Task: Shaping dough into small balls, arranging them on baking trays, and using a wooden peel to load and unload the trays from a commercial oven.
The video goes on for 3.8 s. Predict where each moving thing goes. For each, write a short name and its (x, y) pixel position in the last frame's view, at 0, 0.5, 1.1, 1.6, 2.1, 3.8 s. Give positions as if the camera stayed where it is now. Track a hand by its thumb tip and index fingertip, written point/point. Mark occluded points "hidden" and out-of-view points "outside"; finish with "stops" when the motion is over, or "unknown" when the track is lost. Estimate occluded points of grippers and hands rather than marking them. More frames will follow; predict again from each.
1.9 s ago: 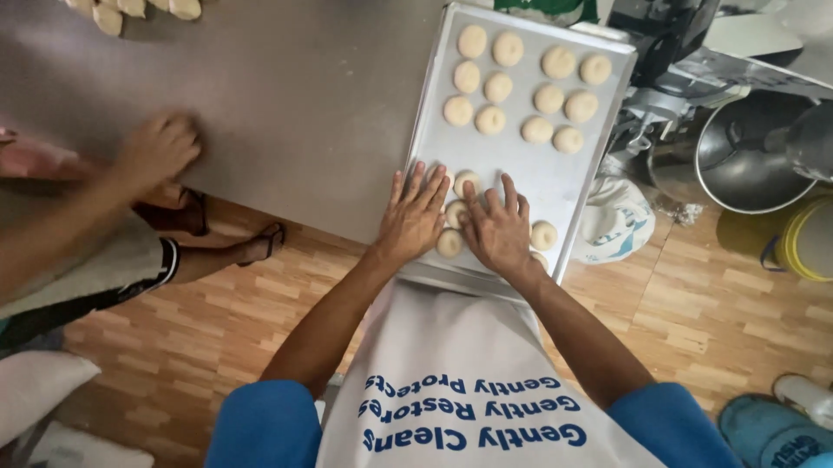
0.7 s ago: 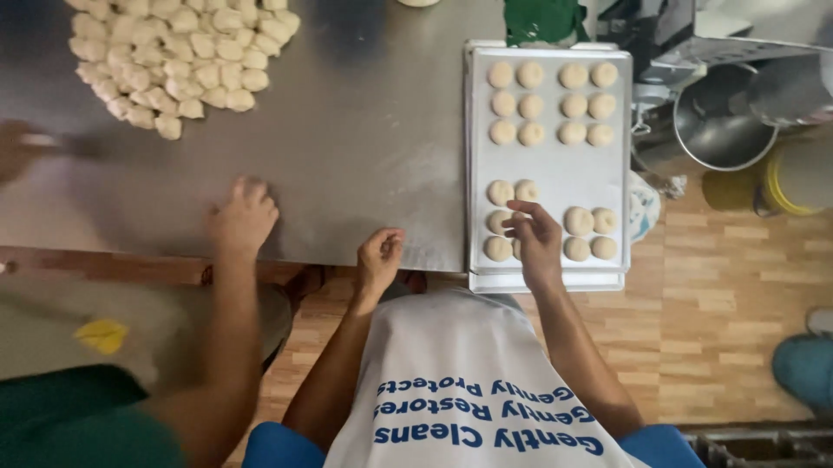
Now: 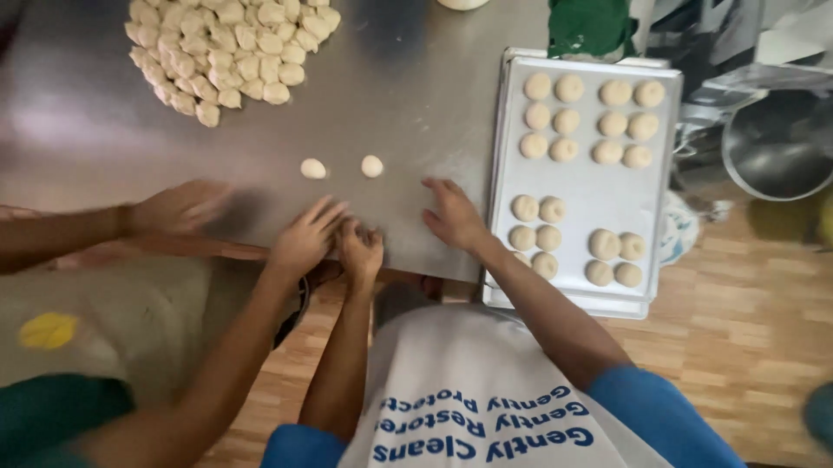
large metal baking tray of dough balls: (582, 179) (582, 179) (582, 179) (582, 179) (582, 179) outside
small dough ball: (312, 169) (340, 164) (670, 210) (671, 219) (675, 236) outside
small dough ball: (372, 166) (443, 177) (668, 216) (693, 224) (685, 234) outside
left hand: (378, 228)/(365, 218) (346, 172)/(336, 153) (645, 224)/(671, 201) (661, 253)/(668, 219) (629, 235)/(637, 218) (831, 314)/(795, 322)
right hand: (426, 212)/(424, 182) (443, 183)/(439, 164) (661, 234)/(668, 206) (686, 248)/(685, 221) (723, 250)/(733, 226) outside

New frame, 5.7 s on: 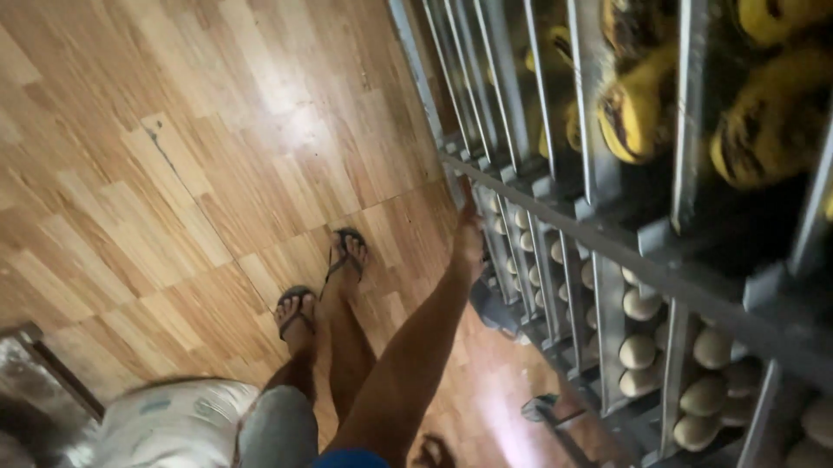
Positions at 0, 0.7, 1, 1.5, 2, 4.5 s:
left hand: (479, 222)/(469, 199) outside unknown

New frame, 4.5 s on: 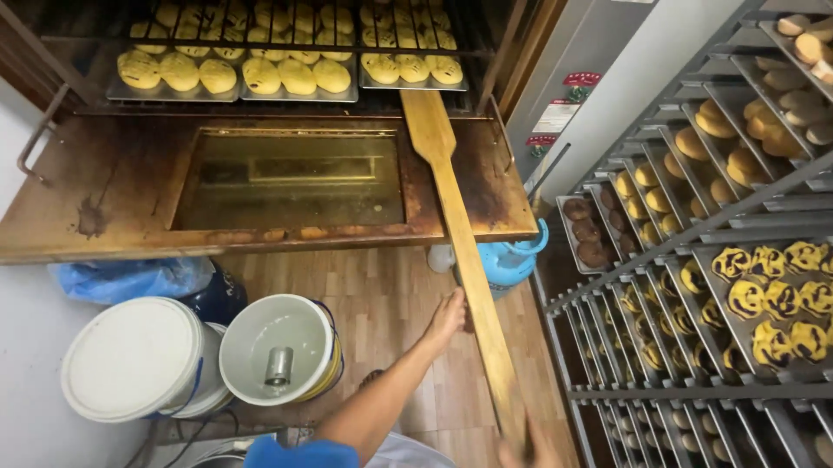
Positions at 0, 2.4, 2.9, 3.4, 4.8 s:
long wooden peel: (469, 260) hidden (214, 97) (217, 82) (461, 303)
left hand: (460, 286)/(470, 293) (355, 242)/(391, 255) (295, 292)/(338, 279) (281, 315)/(311, 304) (512, 354)/(508, 344)

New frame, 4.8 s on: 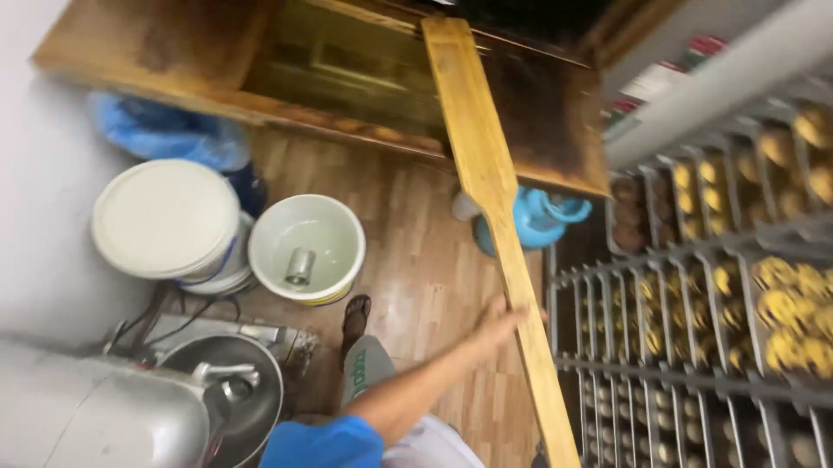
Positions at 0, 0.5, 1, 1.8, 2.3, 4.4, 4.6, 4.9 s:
long wooden peel: (508, 247) (484, 245) (439, 216) (438, 191) (452, 282) (516, 237) (518, 204) (556, 120)
small tray of yellow buns: outside outside outside outside (412, 36) outside outside hidden
left hand: (541, 307)/(535, 298) (499, 250)/(494, 240) (425, 220)/(425, 232) (399, 243)/(417, 260) (454, 248)/(445, 243) (537, 124)/(534, 126) (519, 106)/(521, 113) (427, 282)/(433, 308)

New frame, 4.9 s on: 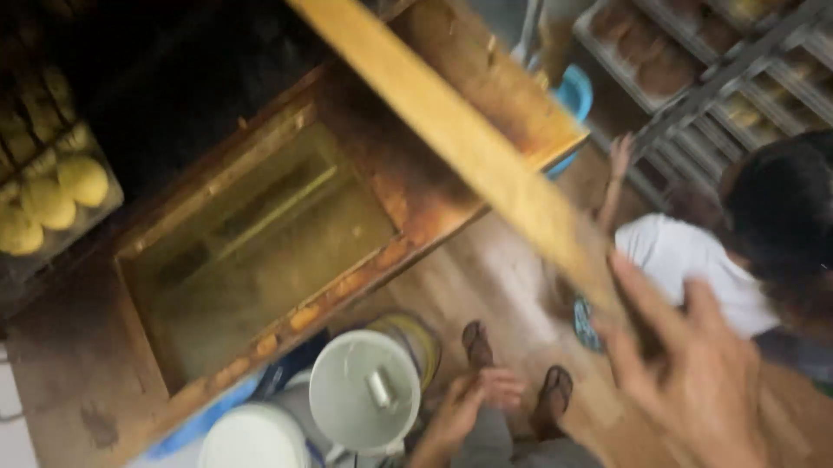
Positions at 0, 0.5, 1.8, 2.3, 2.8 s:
long wooden peel: (449, 130) (432, 53) (586, 287) (465, 344) (381, 301)
small tray of yellow buns: (46, 175) (46, 175) (46, 175) (46, 175) (63, 201)
left hand: (484, 371)/(514, 374) (414, 408)/(436, 406) (544, 265)/(577, 254) (498, 349)/(484, 325) (347, 320)/(348, 300)
right hand: (605, 325)/(621, 255) (466, 128)/(478, 61) outside unknown

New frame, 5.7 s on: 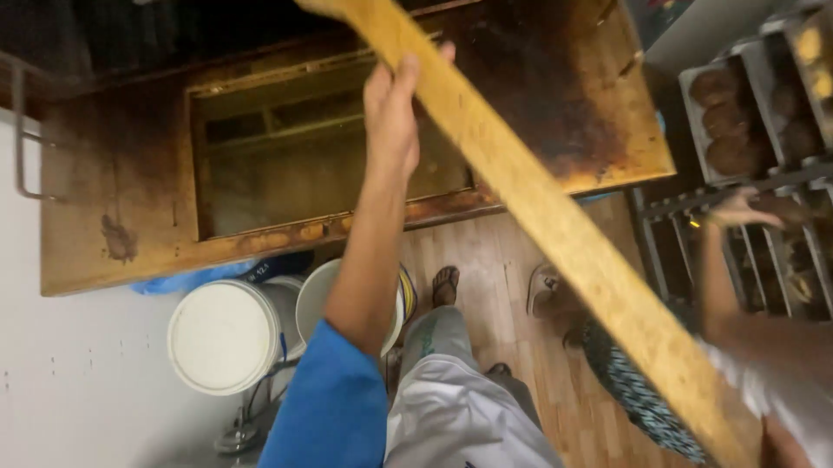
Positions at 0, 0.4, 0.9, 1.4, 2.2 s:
long wooden peel: (521, 189) (560, 119) (613, 65) (533, 60) (472, 165)
left hand: (415, 58)/(424, 45) (433, 122)/(437, 90) (406, 241)/(421, 226) (396, 265)/(416, 254) (469, 250)/(486, 236)

